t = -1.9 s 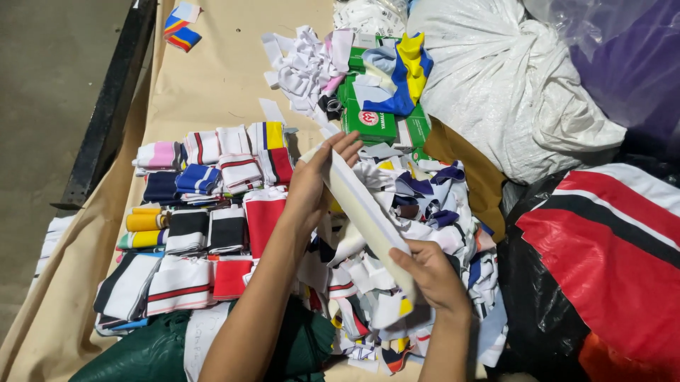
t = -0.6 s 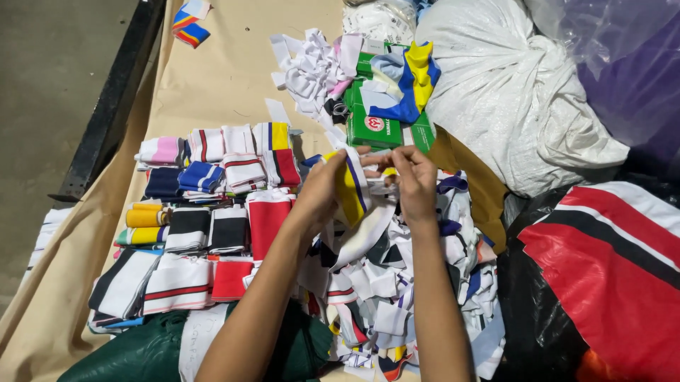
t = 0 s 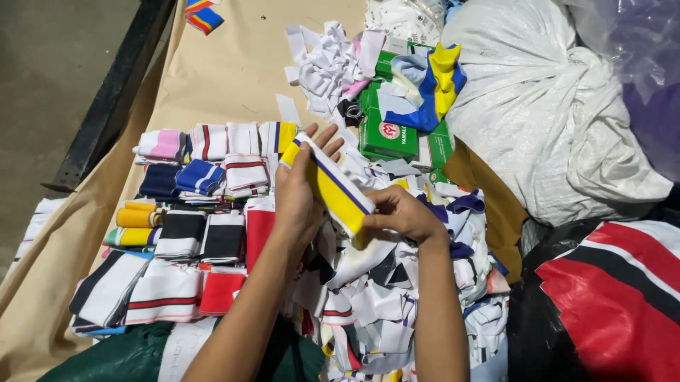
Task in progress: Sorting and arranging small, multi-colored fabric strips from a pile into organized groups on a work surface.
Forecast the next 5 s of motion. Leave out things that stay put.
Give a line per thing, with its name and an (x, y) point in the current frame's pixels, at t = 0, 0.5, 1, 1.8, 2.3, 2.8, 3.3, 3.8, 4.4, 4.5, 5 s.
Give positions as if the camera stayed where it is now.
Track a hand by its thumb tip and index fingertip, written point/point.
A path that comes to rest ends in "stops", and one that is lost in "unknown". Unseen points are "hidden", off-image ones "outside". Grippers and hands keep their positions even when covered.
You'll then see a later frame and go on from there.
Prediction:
yellow, navy and white fabric strip: (335, 189) (361, 205) (363, 223) (340, 164) (348, 175) (345, 167) (332, 161) (325, 157) (362, 220) (359, 216) hidden
heap of mixed fabric strips: (395, 278) (395, 278) (402, 281) (402, 264) (398, 262) (398, 263) (388, 252) (390, 249) (395, 259) (392, 260) (392, 254)
left hand: (306, 141)/(319, 123) (326, 148)/(332, 134) (356, 240)/(352, 208) (323, 149)/(341, 183) (366, 187)/(350, 167) (360, 187)/(351, 152) (330, 161)/(333, 141) (324, 154)/(323, 133) (366, 235)/(367, 213) (369, 239)/(367, 205) (371, 259)/(367, 214)
right hand: (357, 223)/(359, 225) (408, 198)/(398, 207) (365, 243)/(351, 207) (356, 245)/(354, 172) (338, 183)/(339, 160) (349, 179)/(350, 152) (345, 187)/(334, 143) (344, 166)/(352, 155) (373, 274)/(370, 246) (356, 247)/(363, 244) (414, 302)/(451, 215)

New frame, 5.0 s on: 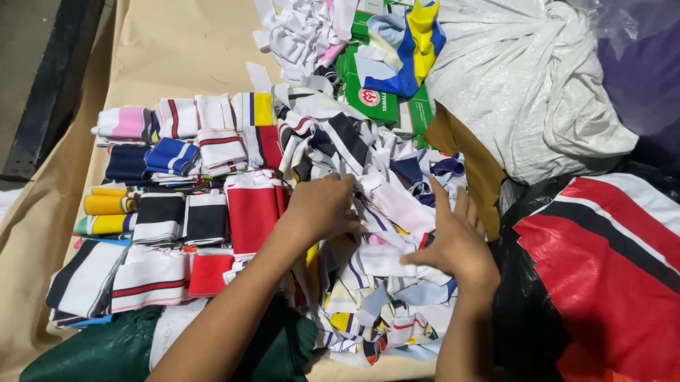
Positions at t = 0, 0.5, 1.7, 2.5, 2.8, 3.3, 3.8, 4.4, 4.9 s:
yellow, navy and white fabric strip: hidden hidden hidden hidden hidden hidden hidden (356, 192) (389, 196)
heap of mixed fabric strips: (377, 223) (384, 215) (377, 207) (378, 198) (389, 210) (359, 193) (383, 209) (375, 194) (376, 185)
left hand: (356, 229)/(350, 185) (389, 267)/(402, 175) (382, 279)/(396, 261) (363, 160)/(344, 103) (372, 292)/(405, 201) (388, 309)/(402, 285) (419, 228)/(431, 165) (356, 196)/(336, 171) (409, 212)/(381, 186)
right hand: (400, 267)/(432, 181) (404, 217)/(412, 198) (427, 301)/(443, 285) (347, 125)/(388, 79) (399, 226)/(443, 184) (372, 317)/(395, 287) (432, 211)/(441, 189) (364, 237)/(420, 158) (398, 218)/(413, 187)

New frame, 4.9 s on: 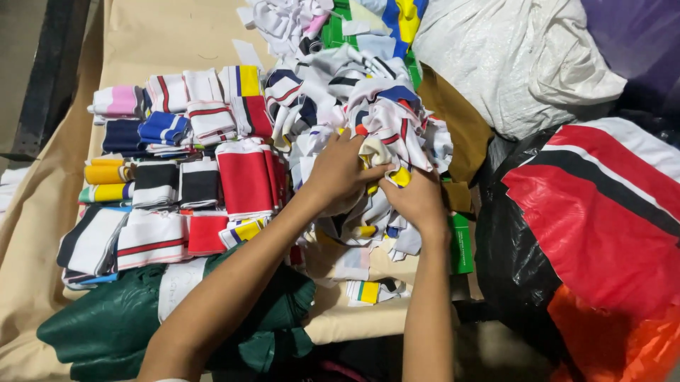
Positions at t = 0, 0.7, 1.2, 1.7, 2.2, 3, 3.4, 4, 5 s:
yellow, navy and white fabric strip: (372, 155) (337, 125) (306, 99) (285, 86) (265, 87) (336, 160) (281, 91) (280, 93) hidden
heap of mixed fabric strips: (361, 149) (366, 152) (367, 154) (367, 154) (367, 154) (358, 157) (342, 141) (342, 141) (364, 168)
left hand: (391, 169)/(364, 147) (344, 172)/(331, 159) (312, 95)/(306, 69) (290, 59)/(262, 47) (264, 94)/(244, 47) (338, 166)/(342, 156) (264, 81)/(276, 65) (273, 82)/(250, 37) (343, 186)/(358, 119)
right hand: (379, 174)/(393, 144) (302, 118)/(299, 103) (342, 43)/(344, 28) (303, 75)/(289, 93) (267, 74)/(275, 83) (348, 198)/(358, 165) outside (283, 79)/(287, 91) (373, 173)/(379, 168)

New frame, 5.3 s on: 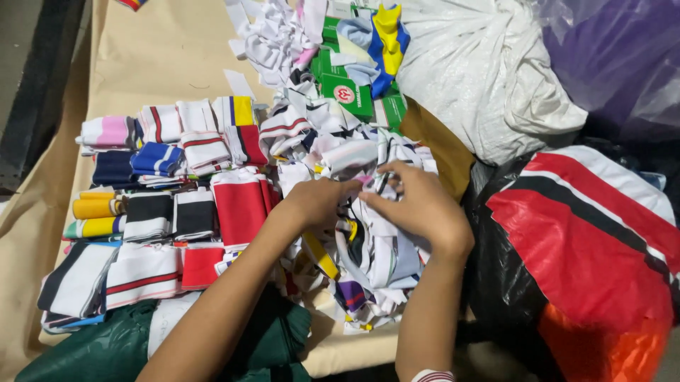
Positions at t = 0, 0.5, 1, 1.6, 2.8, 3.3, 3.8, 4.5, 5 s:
yellow, navy and white fabric strip: hidden hidden (280, 107) (260, 108) (252, 113) (231, 101) (229, 127) (256, 87) (287, 100)
heap of mixed fabric strips: (356, 207) (351, 193) (352, 202) stops
left hand: (331, 220)/(359, 188) (333, 251)/(340, 229) (284, 107)/(279, 78) (249, 99)/(243, 89) (244, 105)/(240, 103) (190, 83)/(188, 78) (191, 83)/(204, 70) (254, 120)/(260, 94) (284, 142)/(301, 152)
right hand: (365, 198)/(380, 174) (244, 24)/(250, 45) (323, 75)/(295, 81) (259, 87)/(266, 102) (268, 71)/(269, 75) (259, 100)/(255, 97) (245, 111)/(241, 90) (258, 76)/(255, 75) (300, 50)/(291, 44)

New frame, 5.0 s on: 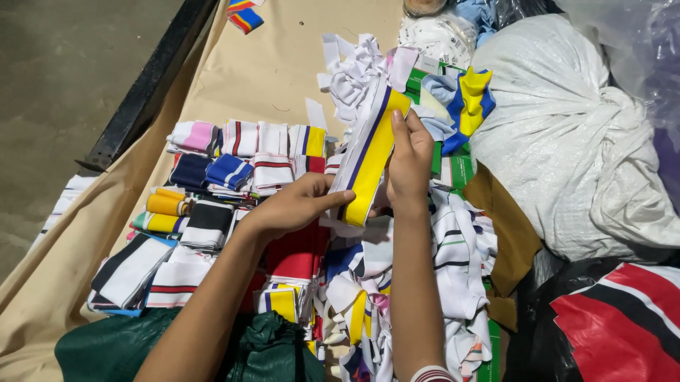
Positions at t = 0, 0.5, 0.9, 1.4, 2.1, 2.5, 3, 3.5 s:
yellow, navy and white fabric strip: (372, 154) (368, 176) (386, 186) (389, 153) (370, 169) (339, 184) (339, 186) (339, 176)
left hand: (360, 195)/(371, 206) (350, 232)/(323, 238) (355, 242)/(324, 247) (336, 171)/(334, 176) (317, 149)/(313, 148) (322, 151)/(311, 138) (339, 164)/(330, 146) (327, 155)/(324, 143)
right hand: (397, 110)/(388, 101) (400, 117)/(396, 111) (435, 117)/(423, 119) (471, 127)/(454, 126) (424, 122)/(429, 114) (329, 160)/(319, 155) (326, 164)/(321, 155) (330, 156)/(338, 159)

